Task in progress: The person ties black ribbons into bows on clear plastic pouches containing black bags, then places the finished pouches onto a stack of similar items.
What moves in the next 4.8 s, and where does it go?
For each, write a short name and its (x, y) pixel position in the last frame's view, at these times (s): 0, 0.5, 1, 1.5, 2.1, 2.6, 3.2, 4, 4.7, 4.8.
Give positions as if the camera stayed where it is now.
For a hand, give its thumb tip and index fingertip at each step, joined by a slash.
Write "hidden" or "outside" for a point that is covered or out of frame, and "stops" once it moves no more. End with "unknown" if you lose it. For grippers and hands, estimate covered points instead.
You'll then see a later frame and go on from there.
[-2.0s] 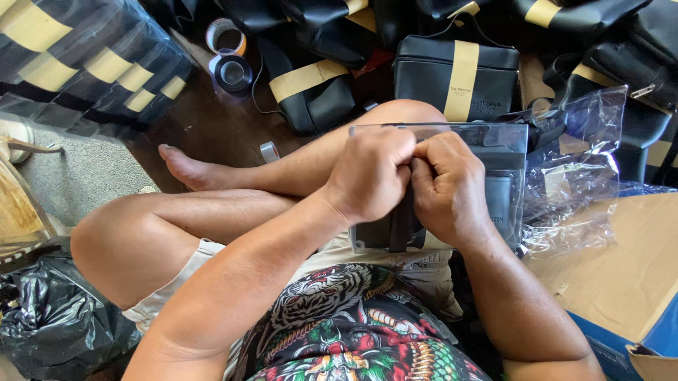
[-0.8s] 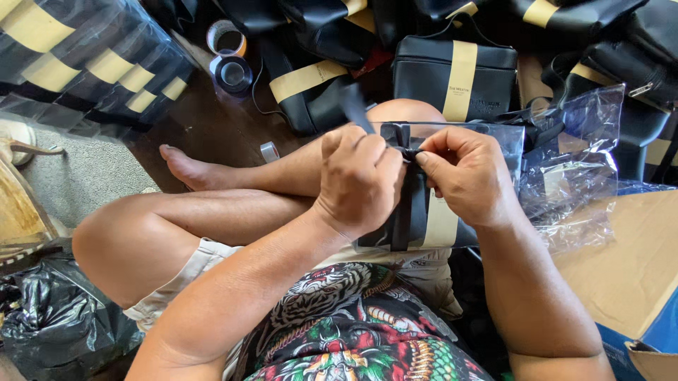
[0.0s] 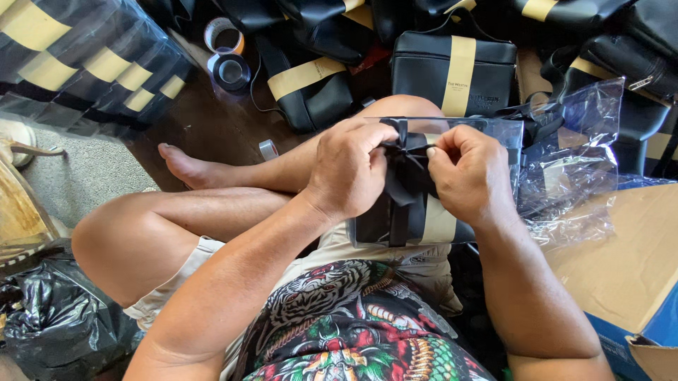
clear plastic pouch with black bag: (432, 185) (434, 184) (431, 183) (433, 184) (434, 183) (431, 184) (444, 191) (438, 195) (430, 189) (430, 191)
black satin ribbon: (405, 153) (400, 156) (401, 153) (401, 156) (403, 155) (401, 153) (400, 147) (393, 154) (391, 159) (394, 160)
left hand: (386, 148)/(397, 141) (383, 154)/(377, 146) (379, 141)/(377, 143) (386, 177)/(369, 125) (386, 165)/(377, 137) (378, 149)/(383, 137) (384, 146)/(381, 144) (369, 145)/(363, 154) (366, 152)/(357, 163) (369, 152)/(358, 161)
right hand: (435, 151)/(434, 155) (433, 157)/(429, 153) (434, 148)/(433, 147) (427, 171)/(447, 148) (442, 146)/(440, 129) (432, 145)/(423, 140) (433, 152)/(431, 146) (424, 156)/(423, 169) (430, 157)/(426, 166) (431, 157)/(425, 163)

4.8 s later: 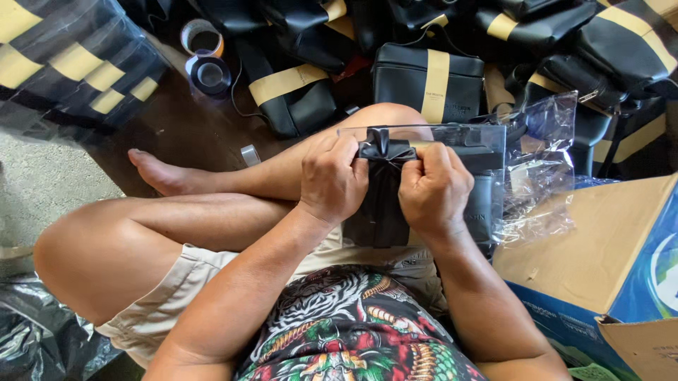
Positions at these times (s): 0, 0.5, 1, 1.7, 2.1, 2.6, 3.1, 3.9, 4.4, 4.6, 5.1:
clear plastic pouch with black bag: (421, 188) (420, 184) (422, 185) (423, 184) (423, 183) (424, 182) (425, 167) (311, 106) (206, 128) (167, 129) (167, 155)
black satin ribbon: (386, 160) (387, 156) (390, 160) (392, 162) (391, 162) (390, 160) (380, 146) (243, 106) (122, 129) (83, 125) (108, 149)
left hand: (361, 152)/(351, 161) (380, 167)/(361, 139) (361, 188)/(352, 146) (342, 199)/(351, 193) (354, 211)/(354, 205) (370, 183)/(340, 155) (338, 183)/(311, 135) (217, 190)/(205, 162) (120, 198)/(111, 201) (94, 187)/(99, 194) (99, 193)/(99, 192)
right hand: (420, 157)/(416, 162) (419, 166)/(430, 140) (421, 188)/(432, 167) (482, 197)/(476, 176) (480, 196)/(478, 176) (483, 197)/(482, 174) (487, 186)/(492, 159) (388, 74)/(377, 62) (279, 94)/(282, 88) (240, 102)/(249, 102) (211, 133)/(217, 128)

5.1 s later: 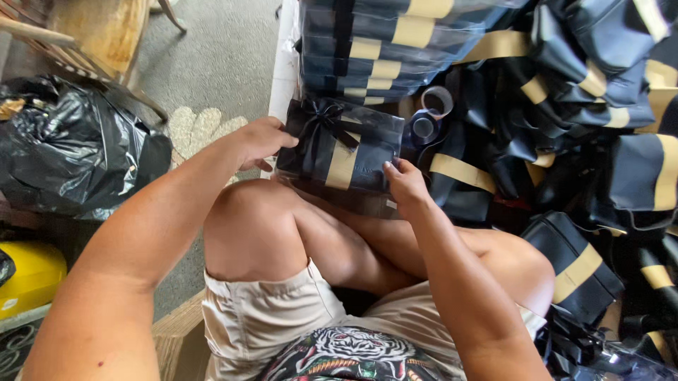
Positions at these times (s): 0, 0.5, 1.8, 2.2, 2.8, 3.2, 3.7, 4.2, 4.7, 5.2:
clear plastic pouch with black bag: (341, 148) (352, 148) (352, 148) (352, 148) (356, 128) (354, 115) stops
black satin ribbon: (320, 116) (328, 125) (328, 125) (328, 125) (333, 110) (337, 90) stops
stack of ribboned clear pouches: (392, 40) (392, 40) (375, 14) (382, 8) (383, 20) stops
left hand: (299, 142)/(290, 137) (293, 103)/(289, 99) (303, 53)/(314, 55) (300, 45)/(304, 51) (313, 122)/(310, 120) (304, 114)/(303, 115) (278, 163)/(256, 163) (312, 175)/(283, 175) (321, 167)/(291, 175) (307, 176)/(287, 163)
right hand: (384, 162)/(387, 160) (397, 148)/(415, 132) (403, 86)/(401, 90) (408, 83)/(411, 88) (396, 162)/(403, 154) (402, 160)/(414, 146) (442, 244)/(446, 216) (669, 278)/(675, 272) outside outside

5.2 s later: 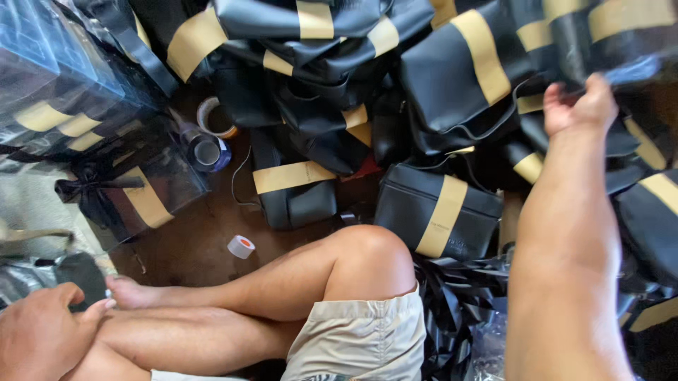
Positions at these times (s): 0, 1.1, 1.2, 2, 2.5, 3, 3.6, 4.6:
clear plastic pouch with black bag: (627, 30) (533, 85) (534, 85) (560, 111) (338, 300) (363, 343) outside outside
clear plastic pouch with black bag: (567, 37) (407, 176) (409, 175) outside stops
black satin ribbon: hidden hidden hidden hidden hidden (511, 286) outside (378, 352)
left hand: (111, 303)/(82, 301) (107, 322)/(91, 311) (107, 323)/(91, 316) (207, 326)/(198, 266) (260, 320)/(226, 256) (295, 343)/(290, 271) outside/(217, 324) (264, 336)/(240, 353)
right hand: (588, 73)/(588, 72) (560, 165)/(523, 164) (531, 160)/(517, 162) (553, 214)/(557, 196) outside/(454, 349) (518, 292)/(523, 298) outside/(318, 368) (508, 374)/(507, 371)

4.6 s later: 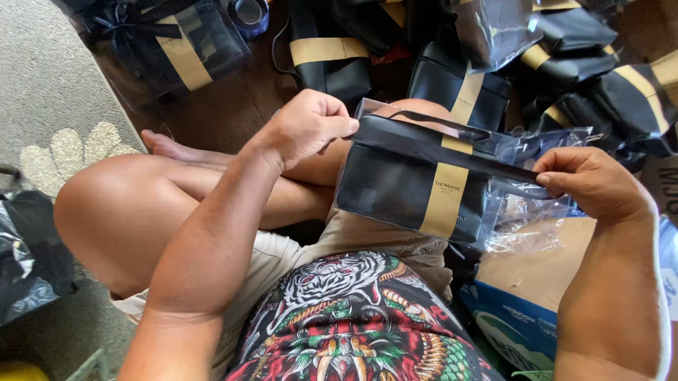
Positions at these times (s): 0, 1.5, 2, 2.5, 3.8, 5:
clear plastic pouch with black bag: (422, 175) (426, 171) (418, 156) (437, 189) (408, 170) (402, 169)
black satin ribbon: (445, 155) (441, 162) (436, 152) (444, 188) (423, 174) (372, 140)
left hand: (359, 125)/(340, 136) (378, 138)/(356, 129) (359, 121)/(351, 94) (370, 136)/(372, 96) (376, 152)/(387, 78) (385, 136)/(364, 104)
right hand: (536, 179)/(534, 179) (524, 202)/(519, 190) (552, 205)/(547, 189) (497, 165)/(487, 152) (379, 37)/(374, 27) (149, 27)/outside

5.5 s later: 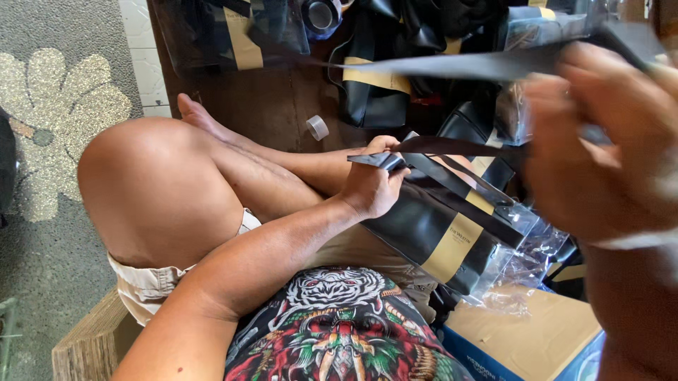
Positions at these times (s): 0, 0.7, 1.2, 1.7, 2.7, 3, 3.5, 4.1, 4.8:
clear plastic pouch with black bag: (445, 222) (444, 222) (447, 221) (445, 218) (446, 204) (446, 202) (453, 205) stops
black satin ribbon: (450, 148) (483, 194) (469, 190) (431, 167) (421, 163) (422, 165) (426, 162) (435, 164) (421, 165)
left hand: (405, 170)/(397, 149) (404, 166)/(396, 167) (410, 164)/(401, 165) (407, 162)/(398, 160) (384, 143)/(383, 147) (404, 152)/(390, 146) (423, 143)/(425, 139) (439, 143)/(426, 112) (403, 166)/(382, 139)

